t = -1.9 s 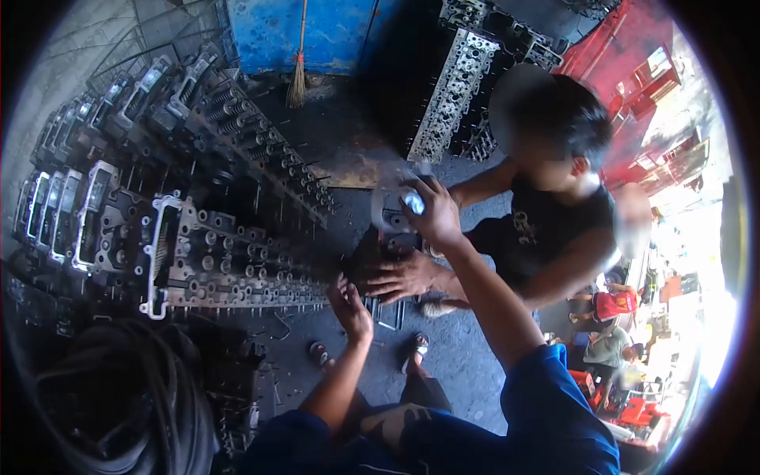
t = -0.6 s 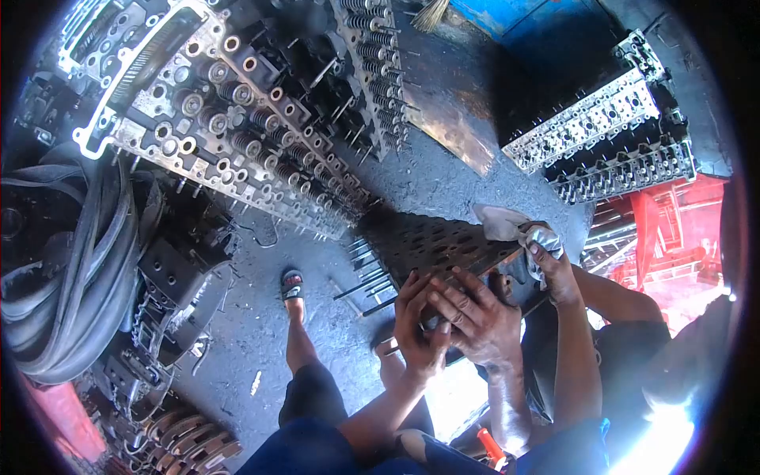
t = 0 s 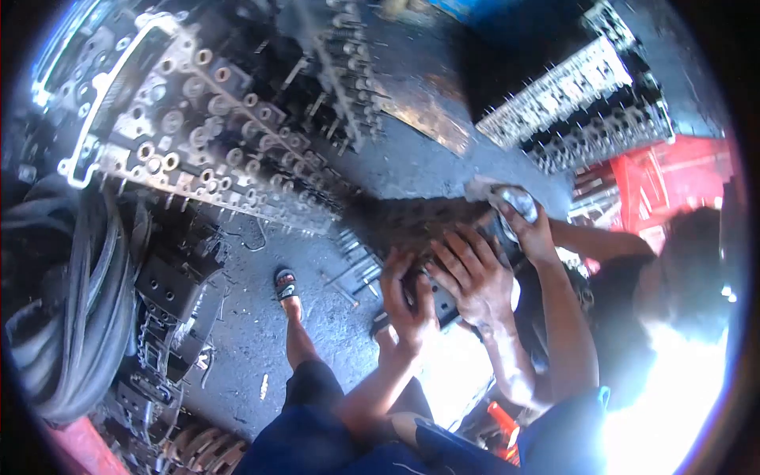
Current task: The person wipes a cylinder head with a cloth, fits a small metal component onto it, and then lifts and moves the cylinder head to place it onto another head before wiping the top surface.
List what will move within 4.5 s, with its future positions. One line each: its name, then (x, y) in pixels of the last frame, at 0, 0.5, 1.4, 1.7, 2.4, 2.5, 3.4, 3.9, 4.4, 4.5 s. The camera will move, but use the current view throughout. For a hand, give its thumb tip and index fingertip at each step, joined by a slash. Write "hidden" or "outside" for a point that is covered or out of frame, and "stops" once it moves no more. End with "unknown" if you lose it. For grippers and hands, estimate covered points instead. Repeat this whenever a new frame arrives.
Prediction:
white cloth: (508, 201) (481, 156) (494, 204) (508, 196) (511, 192) (510, 189) (537, 240) (574, 257) (569, 235) (556, 241)
dark rusty cylinder head: (427, 237) (454, 231) (443, 271) (421, 262) (421, 243) (420, 240) (464, 277) (499, 271) (506, 272) (499, 278)
left hand: (421, 278)/(408, 259) (411, 242)/(404, 223) (414, 281)/(399, 263) (425, 275)/(406, 254) (358, 273)/(349, 267) (357, 267)/(353, 267) (399, 303)/(393, 304) (441, 284)/(427, 290) (452, 301)/(442, 307) (441, 314)/(433, 313)
right hand: (500, 205)/(500, 189) (469, 177)/(478, 168) (481, 217)/(471, 202) (492, 201)/(488, 190) (487, 185)/(518, 185) (487, 182)/(511, 180) (528, 241)/(536, 238) (575, 251)/(574, 261) (564, 235)/(569, 233) (550, 244)/(559, 235)

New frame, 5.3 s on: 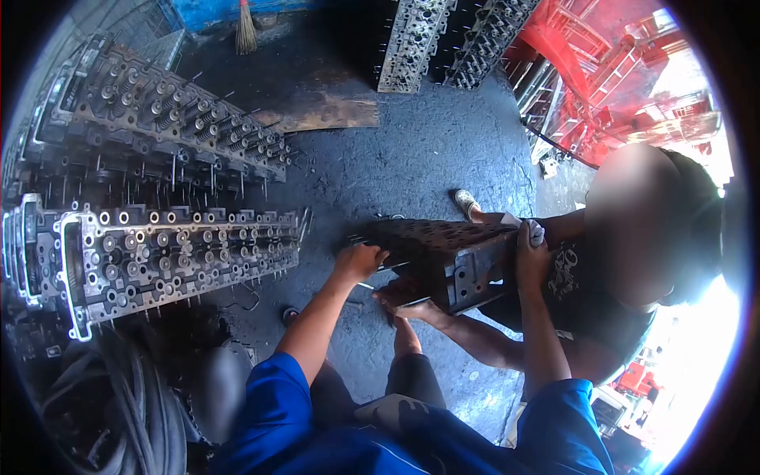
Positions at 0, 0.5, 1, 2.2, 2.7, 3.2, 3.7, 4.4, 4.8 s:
white cloth: (532, 233) (512, 197) (494, 190) (507, 226) (514, 178) (555, 210) (539, 161) (556, 183) (536, 126)
dark rusty cylinder head: (439, 259) (434, 227) (457, 230) (460, 225) (472, 201) (521, 203) (499, 152) (519, 154) (500, 106)
left hand: (386, 252)/(376, 257) (377, 219)/(364, 221) (417, 211)/(411, 197) (449, 184)/(445, 176) (454, 169)/(444, 168) (524, 169)/(517, 163) (501, 128)/(494, 123) (540, 137)/(534, 134) (506, 88)/(501, 86)
right hand: (524, 223)/(526, 228) (504, 194)/(518, 188) (492, 187)/(501, 180) (507, 225)/(517, 218) (503, 180)/(515, 168) (549, 203)/(561, 203) (532, 153)/(543, 158) (549, 173)/(560, 180) (530, 117)/(540, 127)

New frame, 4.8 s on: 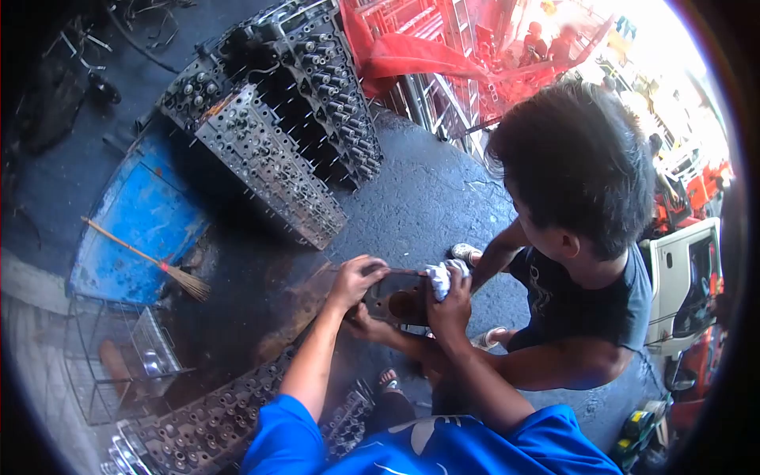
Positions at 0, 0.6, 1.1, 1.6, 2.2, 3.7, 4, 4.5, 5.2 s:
white cloth: (442, 278) (472, 206) (421, 203) (440, 144) (450, 159) (398, 83) (387, 65) (379, 51) (398, 57)
dark rusty cylinder head: (398, 300) (438, 256) (401, 250) (425, 217) (410, 208) (395, 152) (395, 135) (388, 125) (375, 132)
left hand: (388, 272)/(384, 266) (421, 206)/(415, 205) (375, 185)/(373, 184) (399, 153)/(394, 156) (418, 132)/(414, 130) (363, 84)/(362, 86) (356, 77)/(355, 83) (349, 71)/(348, 79) (333, 117)/(331, 120)
right hand: (430, 280)/(448, 267) (461, 208)/(470, 198) (413, 201)/(434, 193) (431, 148)/(440, 139) (442, 153)/(459, 157) (390, 81)/(404, 79) (379, 68)/(387, 62) (373, 53)/(377, 47) (392, 55)/(399, 52)

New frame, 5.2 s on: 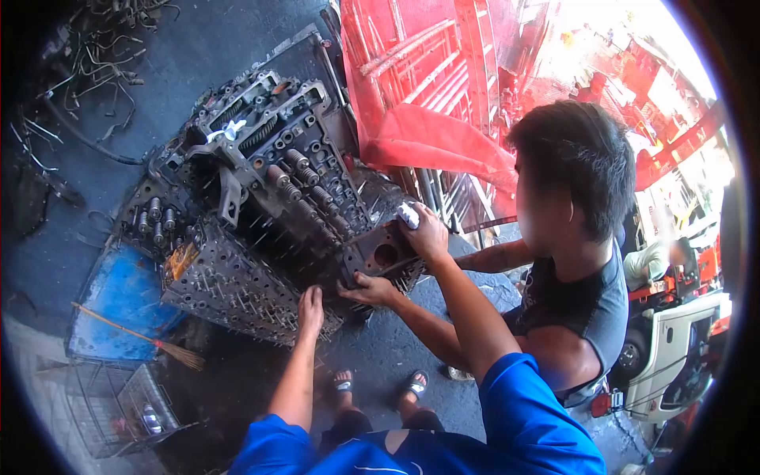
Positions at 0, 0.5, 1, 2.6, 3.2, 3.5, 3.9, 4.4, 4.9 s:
white cloth: (408, 215) (415, 235) outside outside outside stops
dark rusty cylinder head: (374, 259) (375, 239) (375, 239) (375, 239) hidden hidden hidden hidden hidden
left hand: (318, 289)/(316, 283) (344, 291)/(342, 285) (323, 299)/(319, 297) outside unknown
right hand: (400, 216)/(411, 202) (403, 245)/(419, 234) outside outside outside outside stops

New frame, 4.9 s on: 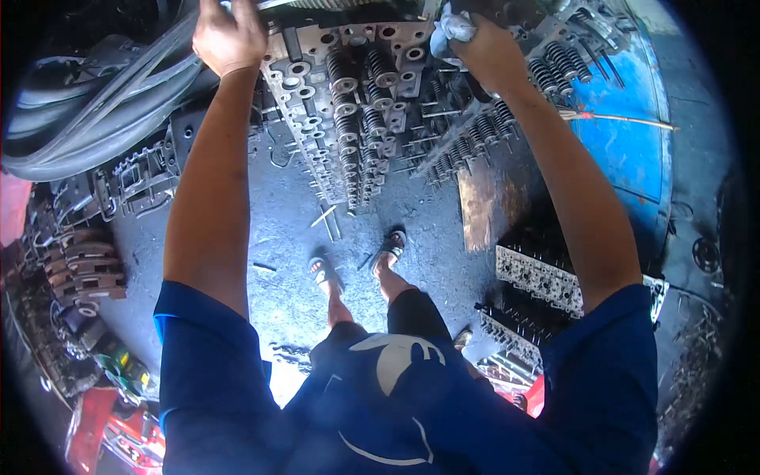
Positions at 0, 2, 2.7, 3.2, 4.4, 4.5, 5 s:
white cloth: (452, 31) hidden (451, 36) (443, 33) (452, 44) (453, 49) (455, 40)
cylinder head with valve springs and silver end frame: (350, 95) (347, 112) (349, 88) (352, 93) (342, 42) (339, 31) (339, 8)
left hand: outside/(220, 0) outside outside/(233, 1) outside/(228, 2) (246, 7)/outside (240, 8)/(232, 3) (238, 8)/(235, 21)
right hand: (454, 42)/(463, 20) (461, 30)/(484, 21) (462, 43)/(464, 29) (460, 46)/(461, 37) (465, 49)/(465, 37) (471, 55)/(467, 43) (460, 51)/(458, 32)

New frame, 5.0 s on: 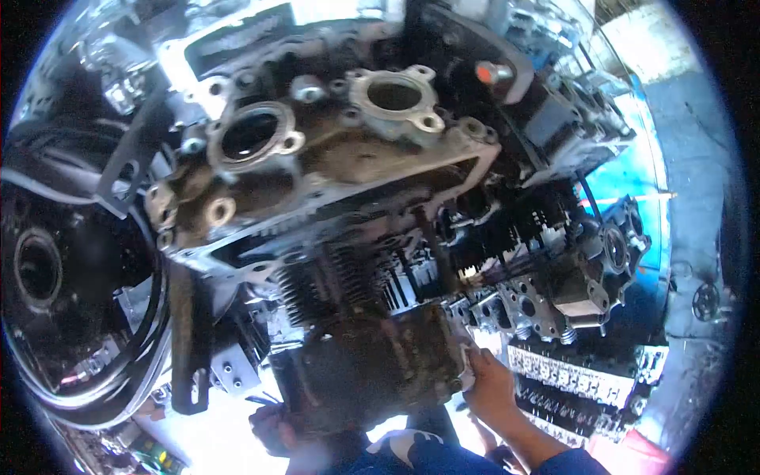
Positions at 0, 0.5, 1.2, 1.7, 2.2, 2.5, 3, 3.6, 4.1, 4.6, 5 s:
white cloth: (463, 362) (498, 357) (472, 416) (488, 383) (482, 396) (508, 387) (504, 380) (497, 350) (489, 382) (486, 370) (488, 383)
cylinder head with valve springs and silver end frame: (356, 350) (356, 343) (334, 356) (330, 350) (341, 358) (359, 444) (292, 408) (367, 414) (374, 417) (370, 405) (367, 392)
left hand: (283, 425)/(278, 413) (265, 412)/(249, 401) (220, 400)/(208, 381) (211, 384)/(188, 361) (244, 374)/(223, 359) (291, 420)/(268, 399) (293, 434)/(269, 415) (275, 415)/(243, 389) (277, 427)/(247, 404) (266, 400)/(246, 382) (263, 401)/(237, 373)
right hand: (466, 378)/(467, 350) (495, 377)/(513, 353) (469, 425)/(472, 412) (474, 416)/(495, 386) (475, 399)/(500, 384) (482, 391)/(502, 368) (507, 377)/(509, 351) (483, 357)/(487, 345) (475, 393)/(480, 372) (471, 385)/(480, 358) (473, 395)/(481, 373)

